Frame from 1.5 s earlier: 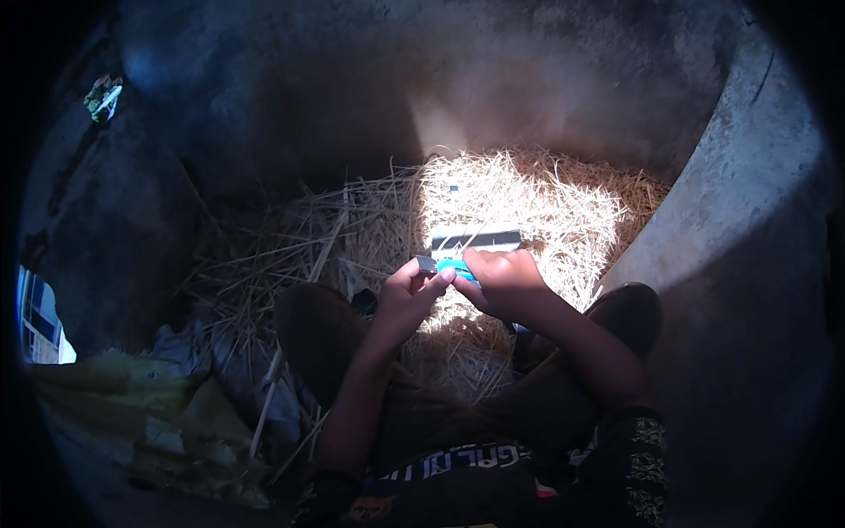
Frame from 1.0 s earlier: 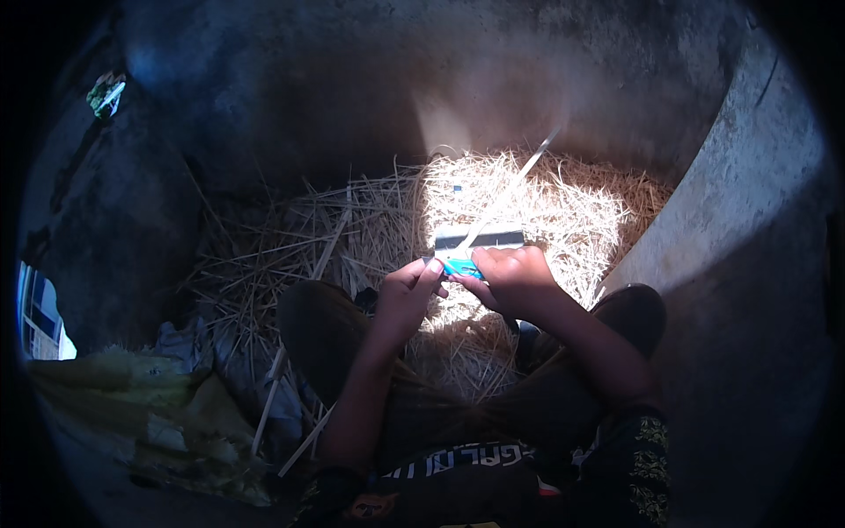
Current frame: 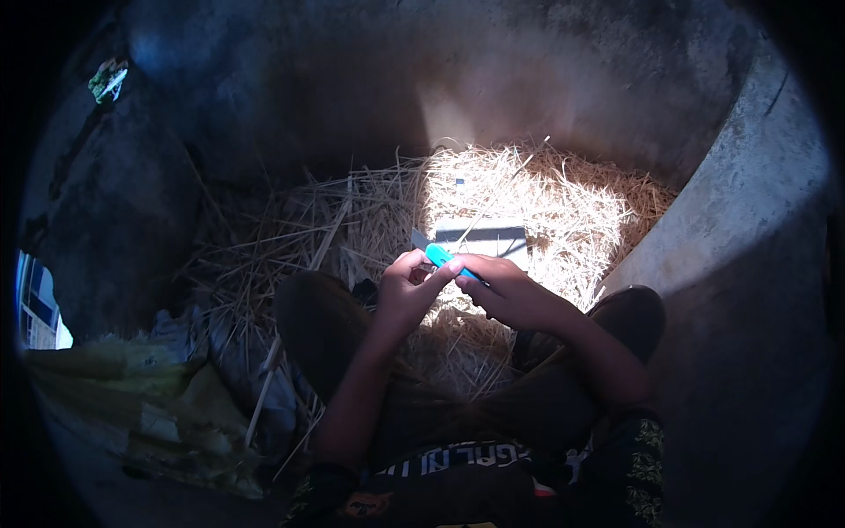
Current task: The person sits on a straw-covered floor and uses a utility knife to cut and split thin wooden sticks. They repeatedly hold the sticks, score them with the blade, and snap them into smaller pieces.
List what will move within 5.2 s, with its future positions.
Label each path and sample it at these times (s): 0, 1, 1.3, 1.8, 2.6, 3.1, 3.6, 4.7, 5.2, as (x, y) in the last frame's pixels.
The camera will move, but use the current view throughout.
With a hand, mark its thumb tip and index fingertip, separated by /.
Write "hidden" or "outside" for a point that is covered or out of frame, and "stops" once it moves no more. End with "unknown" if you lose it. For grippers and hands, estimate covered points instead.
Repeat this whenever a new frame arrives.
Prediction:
blue utility knife: (449, 261) (458, 253) (458, 254) (460, 261) (438, 259) (417, 255) (400, 240) (376, 236) (390, 247)
long thin bamboo stick: (449, 251) (448, 240) (451, 242) (443, 242) (438, 245) (416, 237) (392, 228) (381, 221) (393, 214)
large black kitchen knife: (477, 297) (477, 297) (477, 297) (477, 297) (477, 297) (477, 292) (471, 197) (417, 256) (446, 251)
left hand: (452, 272)/(446, 269) (450, 272)/(447, 253) (453, 269)/(437, 248) (430, 256)/(418, 248) (428, 252)/(431, 250) (401, 249)/(407, 247) (382, 235)/(389, 234) (366, 237)/(368, 231) (369, 238)/(374, 228)
right hand: (464, 278)/(452, 269) (461, 273)/(463, 251) (462, 274)/(464, 254) (463, 278)/(464, 256) (488, 272)/(488, 285) (487, 310)/(499, 300) (525, 220)/(533, 234) (506, 276)/(529, 291) (512, 266)/(520, 285)

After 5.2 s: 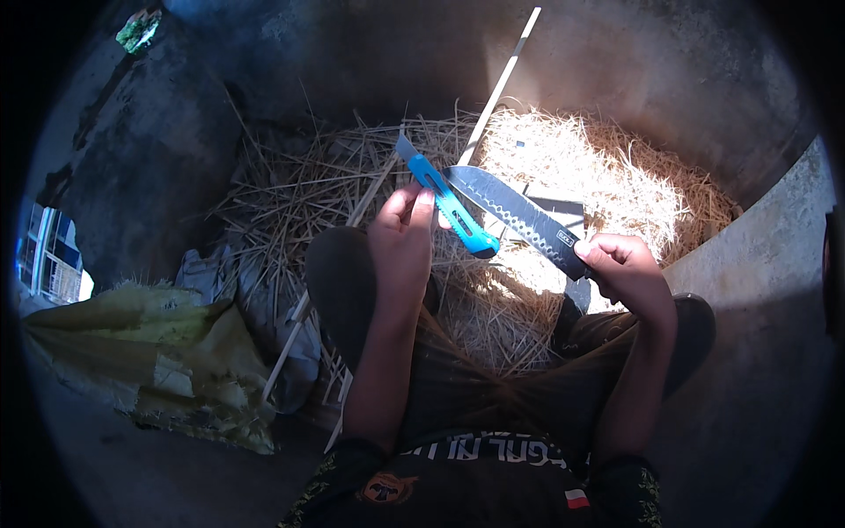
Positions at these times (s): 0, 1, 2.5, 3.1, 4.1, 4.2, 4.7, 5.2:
blue utility knife: (450, 206) (500, 244) (532, 222) (536, 233) (543, 191) (535, 210) (668, 174) (551, 225)
long thin bamboo stick: (458, 169) (513, 213) (495, 214) (500, 223) (499, 208) (499, 214) (554, 241) (526, 225)
large black kitchen knife: (533, 227) hidden (558, 313) stops
left hand: (429, 192)/(435, 182) (488, 232)/(487, 222) (477, 224)/(480, 220) (485, 240)/(486, 244) (485, 227)/(482, 237) (487, 230)/(484, 240) (515, 268)/(509, 273) (502, 244)/(497, 251)
right hand: (583, 250)/(587, 272) (513, 246)/(510, 231) (549, 237)/(531, 231) (529, 244)/(539, 237) (559, 203)/(563, 199) (547, 224)/(551, 216) (651, 183)/(651, 197) (559, 238)/(563, 231)

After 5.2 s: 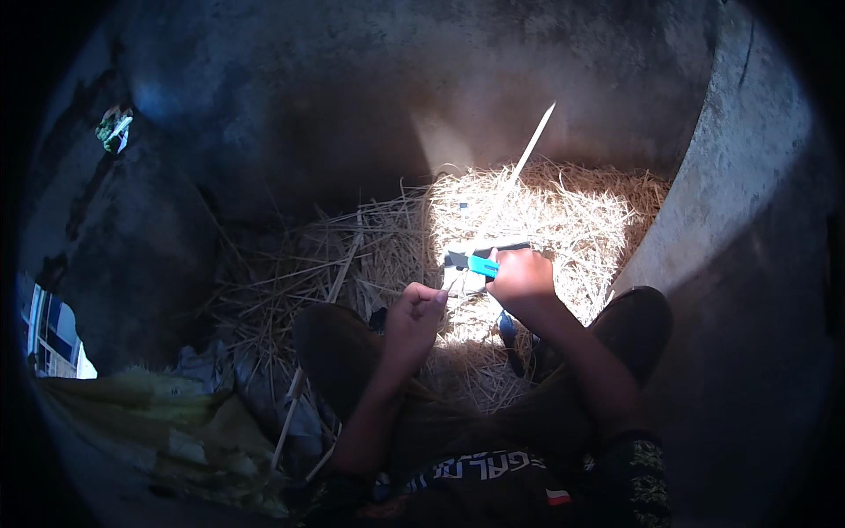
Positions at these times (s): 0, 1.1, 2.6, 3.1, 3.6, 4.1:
blue utility knife: (486, 268) (543, 202) (524, 205) (470, 262) (582, 184) (478, 259)
long thin bamboo stick: (458, 273) (467, 277) (416, 299) (436, 277) (446, 286) (438, 288)
left hand: (441, 295)/(440, 301) (446, 303)/(442, 307) (402, 340)/(395, 334) (433, 297)/(427, 296) (431, 318)/(428, 322) (434, 310)/(429, 315)
right hand: (495, 277)/(498, 270) (545, 223)/(551, 224) (526, 221)/(532, 228) (477, 274)/(480, 265) (575, 201)/(580, 205) (492, 269)/(494, 255)

